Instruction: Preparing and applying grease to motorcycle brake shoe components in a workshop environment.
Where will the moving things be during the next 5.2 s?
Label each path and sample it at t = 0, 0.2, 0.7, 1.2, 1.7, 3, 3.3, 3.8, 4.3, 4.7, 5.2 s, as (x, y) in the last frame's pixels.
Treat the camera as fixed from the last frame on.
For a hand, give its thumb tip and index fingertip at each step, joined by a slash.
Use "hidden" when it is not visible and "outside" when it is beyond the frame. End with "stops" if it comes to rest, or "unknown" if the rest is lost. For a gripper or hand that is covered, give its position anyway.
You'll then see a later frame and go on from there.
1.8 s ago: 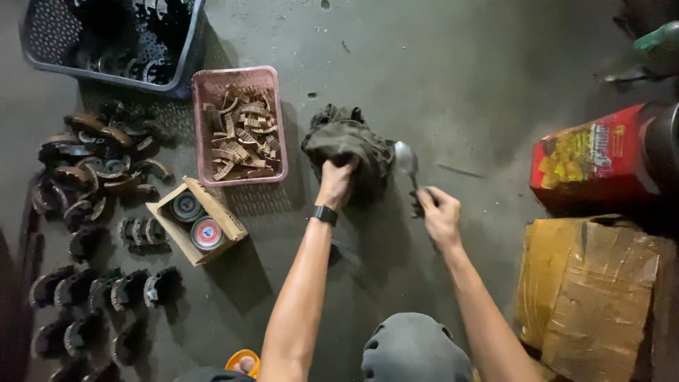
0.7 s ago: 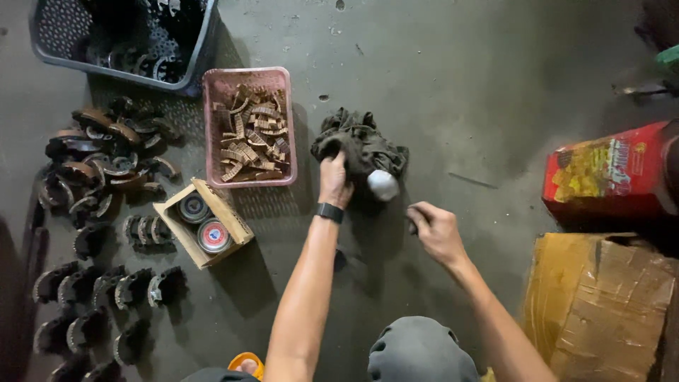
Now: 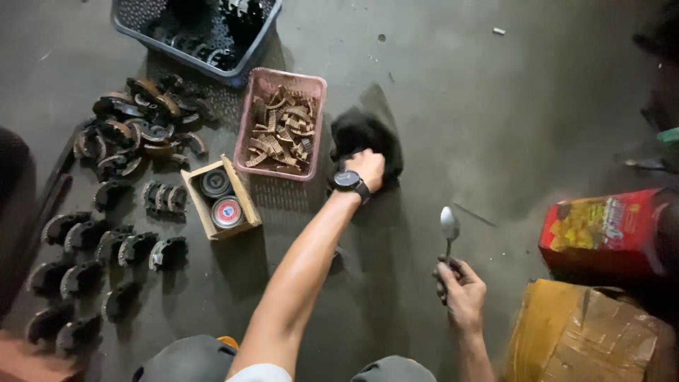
dark cloth rag: (366, 140) (361, 165) (363, 158) stops
metal spoon: (449, 244) (436, 222) (252, 206) hidden hidden hidden hidden hidden hidden hidden hidden
small metal cup of grease: (335, 261) (335, 261) (335, 261) (335, 261) (330, 244) (316, 270) (302, 261) (309, 273) (318, 269) (317, 264) (303, 254)
thin grease-coated stirring stick: hidden (336, 251) (336, 251) (336, 251) (336, 251) (330, 269) (319, 276) hidden hidden hidden (314, 262)
left hand: (380, 161)/(382, 153) (360, 151)/(353, 142) (219, 222)/(201, 221) (209, 218)/(200, 218) (327, 261)/(317, 230) (296, 237)/(328, 249) (279, 226)/(314, 245) (286, 235)/(319, 252) (302, 232)/(337, 250) (301, 230)/(336, 244) (279, 228)/(316, 234)
right hand: (445, 265)/(440, 262) (426, 247)/(424, 237) (269, 215)/(263, 205) (216, 207)/(222, 172) (355, 274)/(368, 244) (359, 289)/(350, 271) (346, 296)/(343, 282) (333, 305)/(334, 296) (343, 281)/(338, 265) (345, 278)/(341, 266) (336, 284)/(339, 276)

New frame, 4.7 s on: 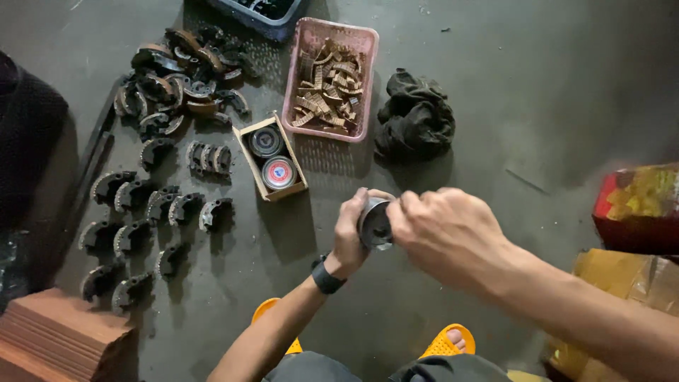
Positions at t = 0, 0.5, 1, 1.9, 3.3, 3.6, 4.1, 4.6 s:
small metal cup of grease: (377, 223) (366, 212) (364, 212) (370, 207) (366, 204) (367, 204) (372, 207) (360, 197)
thin grease-coated stirring stick: hidden (371, 221) (386, 213) (392, 206) (365, 219) (370, 217) (379, 212) (375, 218)
left hand: (359, 188)/(395, 203) (340, 185)/(373, 193) (334, 187)/(370, 187) (342, 195)/(375, 182) (344, 178)/(376, 186) (344, 179)/(374, 185) (349, 177)/(378, 188) (339, 195)/(357, 178)
right hand: (413, 236)/(409, 224) (400, 242)/(404, 235) (405, 232)/(402, 212) (401, 212)/(408, 213) (393, 239)/(393, 230) (392, 242)/(389, 231) (404, 228)/(398, 207) (388, 209)/(391, 214)

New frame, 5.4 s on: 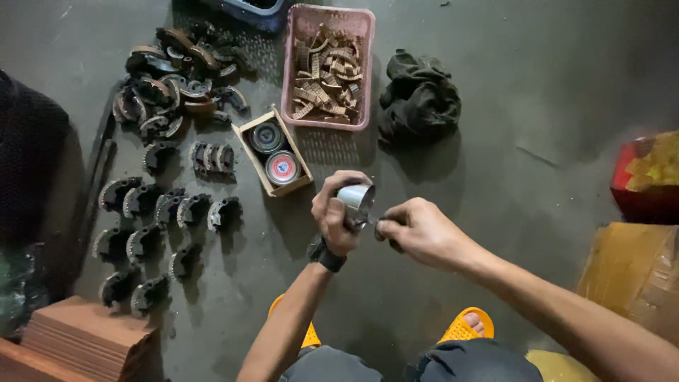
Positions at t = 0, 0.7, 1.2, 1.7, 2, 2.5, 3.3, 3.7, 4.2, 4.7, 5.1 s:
small metal cup of grease: (356, 204) (368, 199) (368, 200) (369, 205) (364, 195) (365, 200) (365, 200) (361, 190) (368, 200) (362, 197) (366, 204)
thin grease-coated stirring stick: (371, 222) hidden hidden hidden hidden (372, 197) (368, 207) (379, 203) (376, 212) (373, 221) (372, 218)
left hand: (337, 197)/(359, 178) (349, 174)/(375, 178) (344, 181)/(363, 173) (343, 182)/(372, 179) (341, 196)/(360, 176) (340, 173)/(376, 183) (340, 175)/(371, 176) (341, 177)/(362, 166) (345, 179)/(373, 180) (348, 190)/(368, 177) (343, 185)/(366, 180)
right hand: (383, 224)/(387, 227) (405, 205)/(409, 199) (389, 205)/(395, 201) (399, 208)/(408, 205) (389, 205)/(390, 204) (397, 211)/(398, 198) (388, 225)/(389, 212) (389, 211)/(397, 214) (386, 226)/(390, 218) (385, 223)/(386, 229) (385, 220)/(387, 212)

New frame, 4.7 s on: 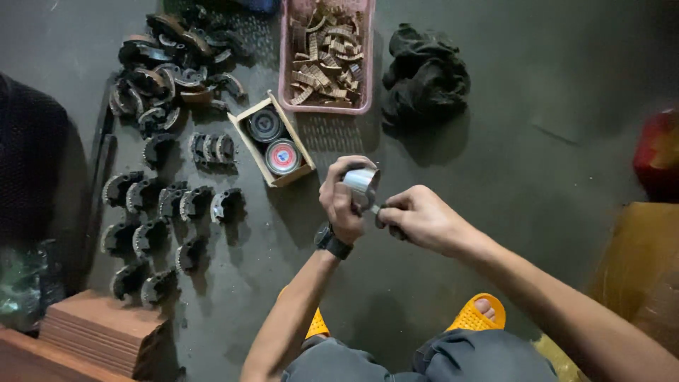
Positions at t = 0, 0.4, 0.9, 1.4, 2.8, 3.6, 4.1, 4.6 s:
small metal cup of grease: (361, 186) (367, 192) (363, 190) (368, 193) (365, 203) (373, 202) stops
thin grease-coated stirring stick: (375, 209) (373, 207) (371, 204) (376, 184) (379, 198) (380, 207) (381, 213) (373, 200)
left hand: (346, 179)/(367, 165) (342, 173)/(366, 167) (337, 165)/(365, 165) (344, 168)/(373, 168) (342, 175)/(382, 191) (352, 180)/(381, 179) (347, 181)/(373, 175) (348, 176)/(376, 181)
right hand: (386, 211)/(388, 217) (386, 209)/(388, 201) (398, 221)/(397, 212) (395, 205)/(399, 202) (424, 217)/(412, 197) (392, 230)/(392, 219) (399, 215)/(402, 221) (397, 216)/(397, 202)

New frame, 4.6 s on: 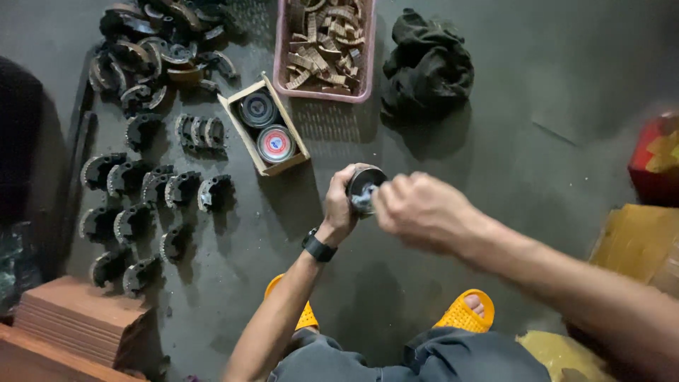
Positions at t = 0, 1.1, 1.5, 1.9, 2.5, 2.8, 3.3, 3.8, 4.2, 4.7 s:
small metal cup of grease: (366, 190) (363, 189) (366, 184) (363, 189) (368, 189) (373, 187) (372, 177) (376, 184) stops
thin grease-coated stirring stick: (370, 192) (379, 178) (383, 172) (375, 187) (378, 188) (380, 189) (382, 191) (386, 187) (389, 184) (376, 200)
left hand: (345, 167)/(373, 173) (345, 168)/(375, 170) (337, 167)/(353, 161) (338, 164)/(367, 165) (344, 166)/(371, 165) (354, 165)/(383, 169) (353, 158)/(379, 160) (361, 161)/(388, 166) stops
right hand: (395, 209)/(395, 195) (401, 198)/(404, 189) (388, 185)/(394, 185) (406, 202)/(404, 185) (398, 198)/(404, 194) (396, 200)/(400, 198) (397, 216)/(403, 213) (395, 194)/(402, 193) (402, 197)/(408, 196) (390, 214)/(398, 216)

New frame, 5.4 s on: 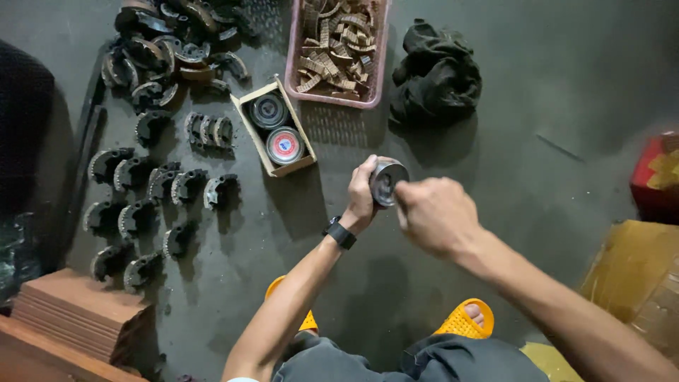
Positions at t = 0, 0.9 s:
left hand: (370, 156)/(395, 165) (361, 160)/(387, 178)

